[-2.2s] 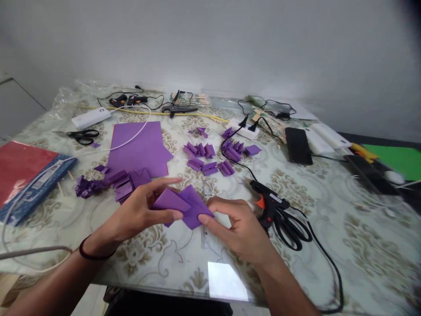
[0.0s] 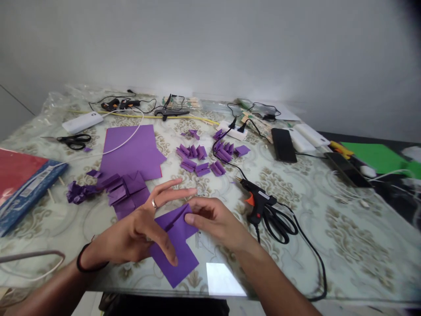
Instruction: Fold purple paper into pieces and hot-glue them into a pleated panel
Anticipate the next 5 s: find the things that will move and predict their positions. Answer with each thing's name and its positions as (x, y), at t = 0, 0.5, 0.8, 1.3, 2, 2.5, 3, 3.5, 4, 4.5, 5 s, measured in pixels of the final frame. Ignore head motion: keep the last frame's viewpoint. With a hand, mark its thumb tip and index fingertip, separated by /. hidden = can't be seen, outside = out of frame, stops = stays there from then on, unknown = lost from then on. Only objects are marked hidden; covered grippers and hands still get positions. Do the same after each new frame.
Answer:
folded purple paper: (174, 239) (182, 202) (180, 205) (177, 206) (173, 209) (175, 209) (171, 207) (177, 199) (172, 194) (171, 193) (178, 200)
left hand: (171, 241)/(175, 272) (181, 219)/(180, 200) (181, 214)/(180, 216) (183, 212)/(181, 218) (183, 213)/(180, 216) (185, 214)/(184, 217) (180, 211)/(178, 214) (178, 204)/(170, 193) (175, 203)/(170, 201) (174, 199)/(168, 203) (179, 206)/(175, 196)
right hand: (182, 218)/(186, 221) (192, 196)/(201, 207) (181, 211)/(180, 210) (187, 201)/(202, 213) (194, 198)/(200, 219) (186, 201)/(190, 223) (185, 207)/(192, 212) (194, 198)/(199, 215) (190, 201)/(191, 196) (189, 201)/(189, 189) (182, 212)/(183, 212)

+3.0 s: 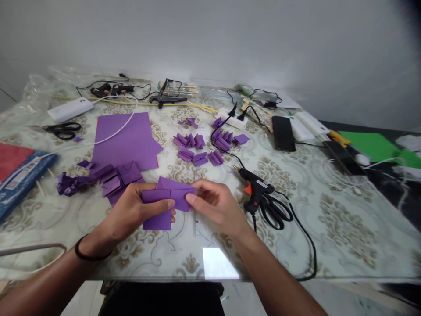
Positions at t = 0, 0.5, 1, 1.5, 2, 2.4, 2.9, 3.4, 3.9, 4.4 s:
folded purple paper: (167, 197) (174, 189) (168, 184) (167, 183) (174, 190) (172, 195) (167, 194) (172, 180) (172, 195) (164, 184)
left hand: (177, 201)/(175, 204) (175, 194)/(167, 183) (171, 193)/(167, 192) (171, 190)/(164, 193) (176, 196)/(171, 186) (176, 203)/(175, 198) (172, 200)/(165, 203) (152, 170)/(161, 175) (164, 200)/(168, 184) (165, 192)/(162, 200)
right hand: (182, 197)/(190, 202) (191, 187)/(197, 204) (187, 191)/(188, 185) (186, 191)/(187, 179) (179, 202)/(180, 202) (182, 206)/(189, 211) (196, 205)/(197, 211) (200, 180)/(195, 181) (195, 184)/(189, 187) (175, 198)/(172, 199)

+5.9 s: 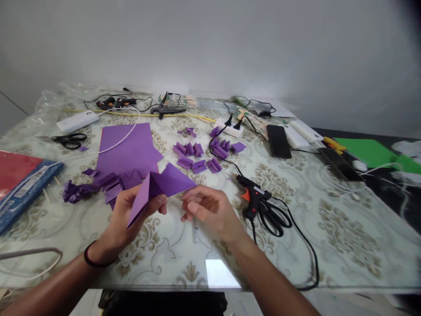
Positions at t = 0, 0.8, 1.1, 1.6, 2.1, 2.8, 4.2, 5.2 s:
folded purple paper: (159, 185) (178, 198) (203, 182) (182, 196) (184, 196) (192, 195) (156, 193) (169, 198)
left hand: (164, 196)/(160, 210) (166, 209)/(160, 203) (150, 187)/(154, 179) (175, 211)/(176, 198) (171, 202)/(170, 207) (138, 182)/(129, 163) (154, 183)/(146, 188) (165, 191)/(157, 189)
right hand: (183, 207)/(184, 204) (181, 203)/(187, 217) (199, 187)/(204, 199) (178, 208)/(179, 196) (196, 189)/(201, 192) (200, 201)/(199, 200) (175, 225)/(172, 210) (201, 191)/(200, 194)

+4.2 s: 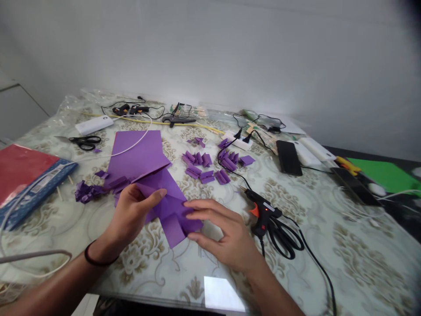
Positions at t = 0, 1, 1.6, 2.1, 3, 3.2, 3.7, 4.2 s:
folded purple paper: (168, 200) (179, 206) (184, 216) (180, 217) (177, 216) (171, 211) (178, 215) (178, 213)
left hand: (166, 190)/(158, 194) (175, 199)/(168, 196) (178, 210)/(177, 188) (178, 213)/(179, 187) (175, 215)/(172, 214) (171, 206)/(168, 210) (174, 216)/(176, 216) (173, 218)/(153, 225)
right hand: (185, 235)/(183, 218) (211, 202)/(211, 205) (215, 200)/(213, 206) (193, 216)/(190, 210) (194, 207)/(190, 208) (194, 215)/(192, 193) (197, 207)/(189, 203) (199, 203)/(193, 201)

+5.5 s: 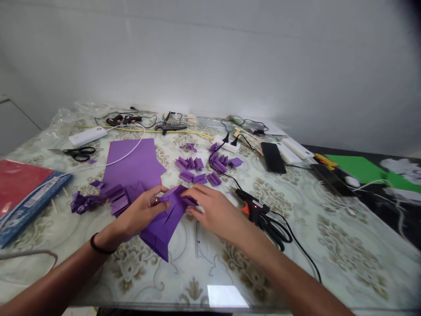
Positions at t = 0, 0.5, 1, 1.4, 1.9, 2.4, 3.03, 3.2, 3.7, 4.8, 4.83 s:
folded purple paper: (166, 219) (163, 222) (164, 214) (164, 207) (165, 208) (167, 206) (167, 200) (166, 199) (157, 198) (164, 204) (165, 204)
left hand: (175, 203)/(173, 198) (176, 217)/(174, 196) (174, 202)/(171, 192) (172, 205)/(168, 193) (167, 201)/(165, 196) (162, 198)/(162, 190) (161, 199)/(161, 186) (165, 196)/(163, 184) (161, 191)/(160, 182) (161, 198)/(160, 193) (162, 199)/(160, 193)
right hand: (189, 207)/(181, 199) (186, 197)/(178, 201) (189, 194)/(180, 197) (181, 190)/(176, 194) (176, 184)/(184, 189) (165, 185)/(168, 179) (163, 185)/(162, 187) (168, 185)/(167, 192) (166, 185)/(167, 193) (169, 183)/(172, 186) (169, 183)/(171, 187)

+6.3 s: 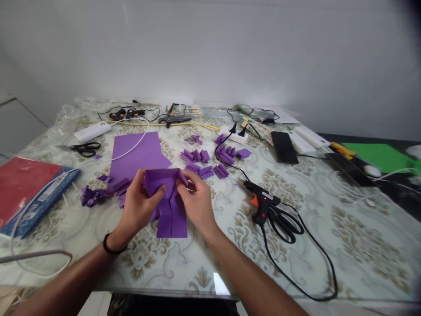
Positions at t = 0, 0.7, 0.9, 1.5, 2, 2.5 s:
folded purple paper: (168, 200) (173, 208) (176, 207) (177, 212) (184, 212) (186, 223)
left hand: (165, 186)/(159, 177) (162, 183)/(166, 175) (162, 184)/(164, 174) (166, 196)/(175, 181) (176, 198)/(176, 193) (185, 209)/(176, 208)
right hand: (176, 181)/(173, 174) (179, 181)/(174, 174) (184, 184)/(179, 173) (198, 206)/(187, 184) (193, 198)/(188, 177) (185, 208)/(179, 185)

